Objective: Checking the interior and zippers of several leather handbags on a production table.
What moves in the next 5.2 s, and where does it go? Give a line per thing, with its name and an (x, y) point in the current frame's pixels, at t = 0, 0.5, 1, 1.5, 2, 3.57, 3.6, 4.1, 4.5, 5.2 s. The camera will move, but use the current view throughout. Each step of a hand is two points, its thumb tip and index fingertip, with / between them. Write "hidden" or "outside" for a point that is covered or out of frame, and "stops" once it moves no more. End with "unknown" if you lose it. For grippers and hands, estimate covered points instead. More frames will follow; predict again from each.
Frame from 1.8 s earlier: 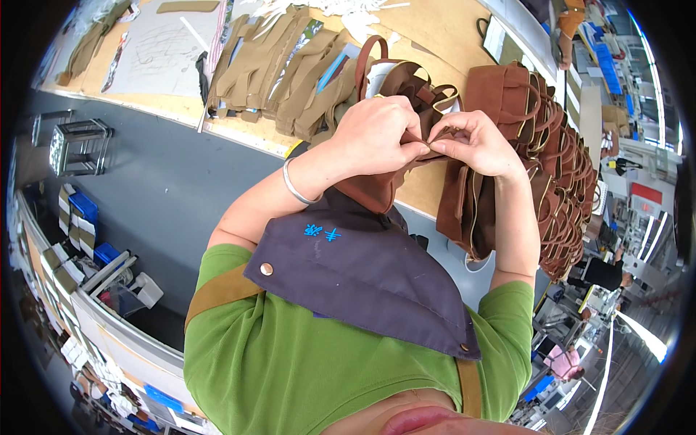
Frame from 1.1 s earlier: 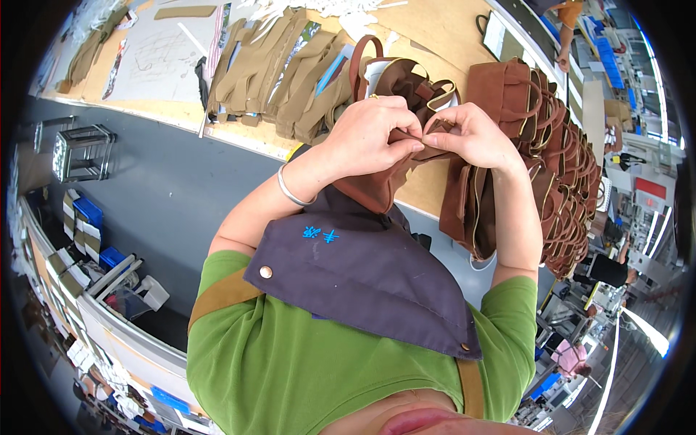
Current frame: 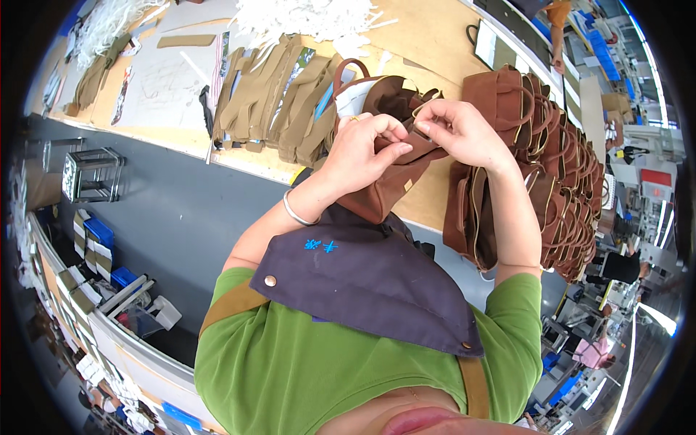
brown leather handbag with gold zipper: (389, 150) (388, 150) (386, 150) (385, 150) (379, 151) (378, 156) (379, 155) (399, 140) stops
left hand: (405, 148)/(400, 143) (405, 140)/(396, 141) (408, 139)/(398, 141) (407, 139)/(397, 142) (403, 146)/(397, 131) (329, 127)/(346, 118) (331, 129)/(344, 121) (384, 185)/(377, 176) (376, 157)/(380, 152) (402, 171)/(411, 164)
right hand: (421, 126)/(422, 127) (422, 130)/(420, 129) (418, 133)/(418, 132) (417, 133)/(417, 133) (413, 136)/(415, 131) (419, 155)/(424, 153) (420, 162)/(426, 156) (439, 175)/(443, 167) (425, 183)/(431, 165) (414, 174)/(414, 167)

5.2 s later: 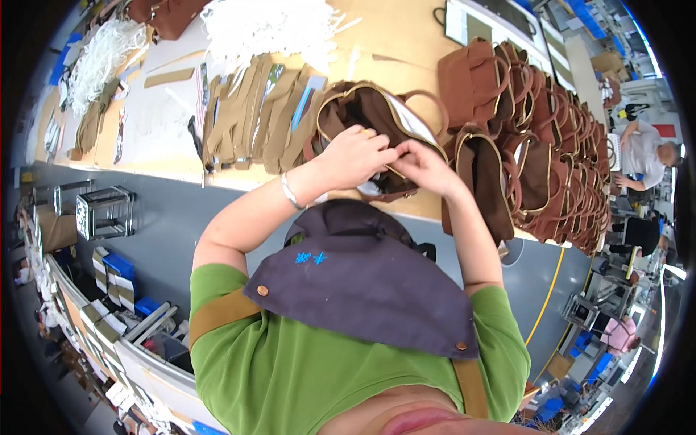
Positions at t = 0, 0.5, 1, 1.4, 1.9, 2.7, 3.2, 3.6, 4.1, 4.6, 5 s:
brown leather handbag with gold zipper: (375, 139) (380, 136) (389, 148) (379, 163) (373, 162) (372, 163) stops
left hand: (379, 164)/(386, 156) (374, 184)/(379, 177) (386, 152)/(383, 152) (377, 146)/(378, 139) (369, 145)/(366, 138) (372, 146)/(366, 137) (375, 147)/(371, 133) (371, 148)/(367, 137) (375, 131)/(368, 124) (382, 130)/(369, 122) (384, 128)/(378, 122)
right hand: (395, 166)/(395, 159) (394, 170)/(398, 162) (413, 148)/(408, 139) (397, 136)/(398, 134) (397, 146)/(395, 141) (399, 149)/(393, 145) (397, 149)/(393, 146) (390, 153)/(393, 153) (394, 141)/(394, 141) stops

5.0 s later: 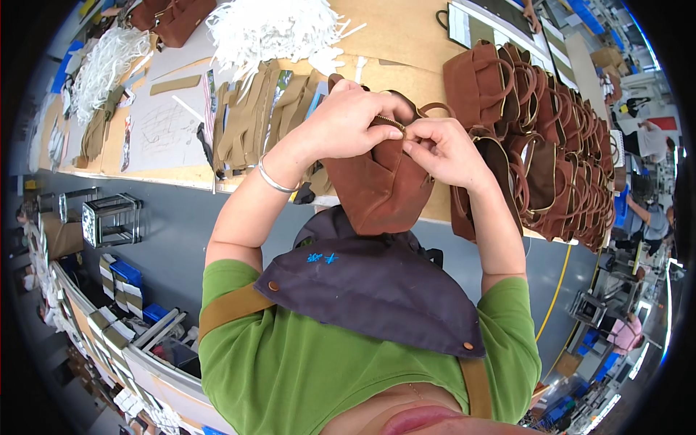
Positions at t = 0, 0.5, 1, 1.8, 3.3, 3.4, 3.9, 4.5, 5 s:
left hand: (396, 133)/(390, 128) (381, 137)/(387, 135) (394, 139)/(391, 138) (375, 169)/(389, 151) (359, 169)/(367, 150) (357, 155)/(370, 139) (359, 162)/(375, 151) (377, 182)/(378, 172) (378, 178)/(372, 176)
right hand: (405, 147)/(407, 147) (391, 163)/(399, 159) (394, 155)/(399, 155) (406, 186)/(420, 161) (411, 169)/(410, 168) (415, 170)/(414, 169) (418, 172)/(409, 167) (410, 177)/(408, 178) (407, 178)/(410, 179)

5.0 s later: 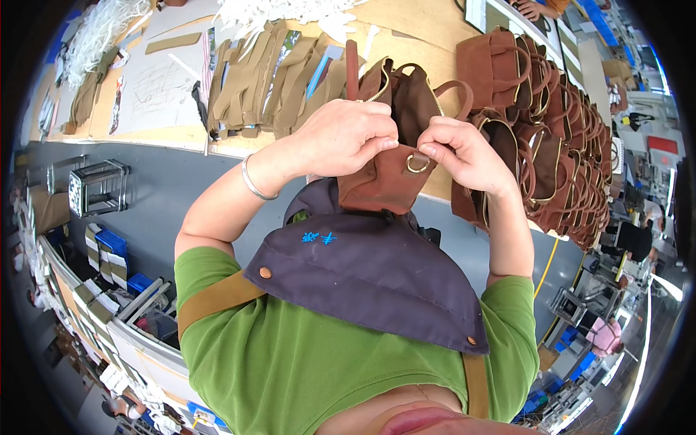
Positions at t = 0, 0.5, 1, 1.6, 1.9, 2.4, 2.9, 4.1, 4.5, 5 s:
brown leather handbag with gold zipper: (391, 144) (388, 144) (395, 138) (407, 139) (408, 137) (424, 125) (469, 51) (449, 43) stops
brown leather handbag with white interior: (175, 2) (175, 2) (175, 2) (175, 2) (175, 2) (175, 2) (175, 2) outside outside outside
left hand: (393, 144)/(386, 142) (382, 146)/(388, 138) (403, 119)/(406, 112) (431, 124)/(425, 121) (431, 124)/(429, 121) (390, 131)/(397, 105) (406, 69)/(394, 50) outside unknown
right hand: (423, 148)/(425, 150) (408, 151)/(413, 153) (413, 147)/(425, 134) (434, 143)/(437, 137) (430, 141)/(432, 140) (403, 158)/(418, 167) (448, 77)/(465, 93) (474, 130)/(484, 125) (462, 89)/(467, 81) (370, 113)/(376, 77)

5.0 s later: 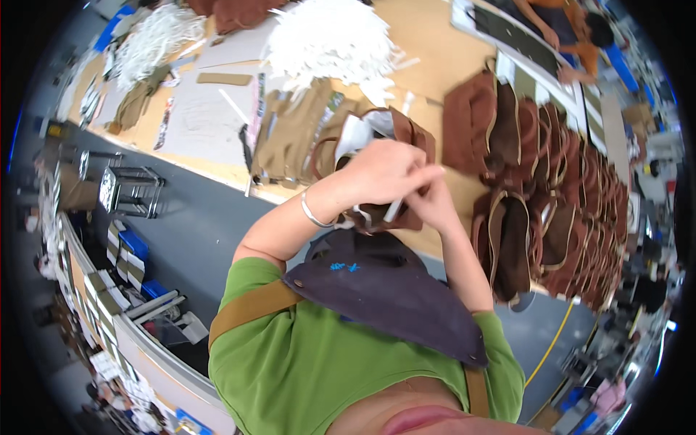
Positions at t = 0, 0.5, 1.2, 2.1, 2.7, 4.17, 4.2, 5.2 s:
brown leather handbag with white interior: (383, 169) (472, 260) (457, 198) (403, 215) (351, 222) (330, 207) (330, 207) (327, 212)
left hand: (429, 164)/(410, 158) (370, 135)/(382, 128) (413, 240)/(419, 226) (421, 219)/(419, 208) (413, 192)/(408, 184) (421, 188)/(415, 186) stops
right hand: (399, 186)/(408, 153) (469, 193)/(461, 186) (432, 202)/(426, 193) (439, 157)/(441, 159) (430, 177)/(424, 176) (437, 179)/(432, 179) stops

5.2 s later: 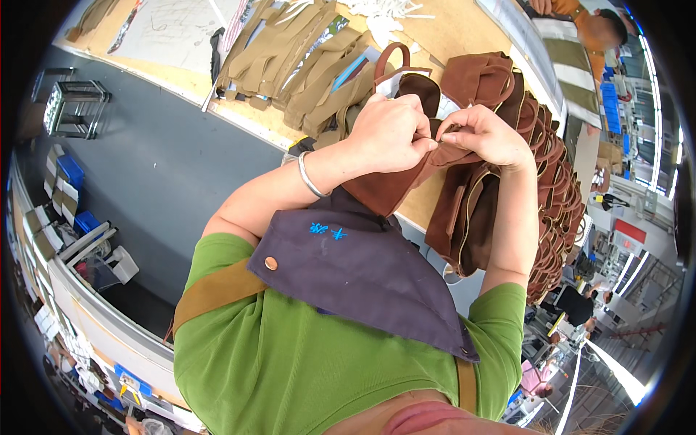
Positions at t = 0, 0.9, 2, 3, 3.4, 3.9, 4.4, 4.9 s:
left hand: (427, 145)/(418, 142) (428, 154)/(423, 142) (433, 150)/(423, 143) (433, 126)/(424, 127) (434, 127)/(423, 127) (435, 142)/(430, 137) (422, 140)/(423, 137) (380, 122)/(390, 127)
right hand: (445, 139)/(437, 140) (445, 154)/(440, 148) (446, 125)/(441, 126) (448, 124)/(444, 124) (444, 127)/(445, 128) (449, 131)/(449, 131) (439, 133)/(438, 133) (451, 179)/(462, 168)

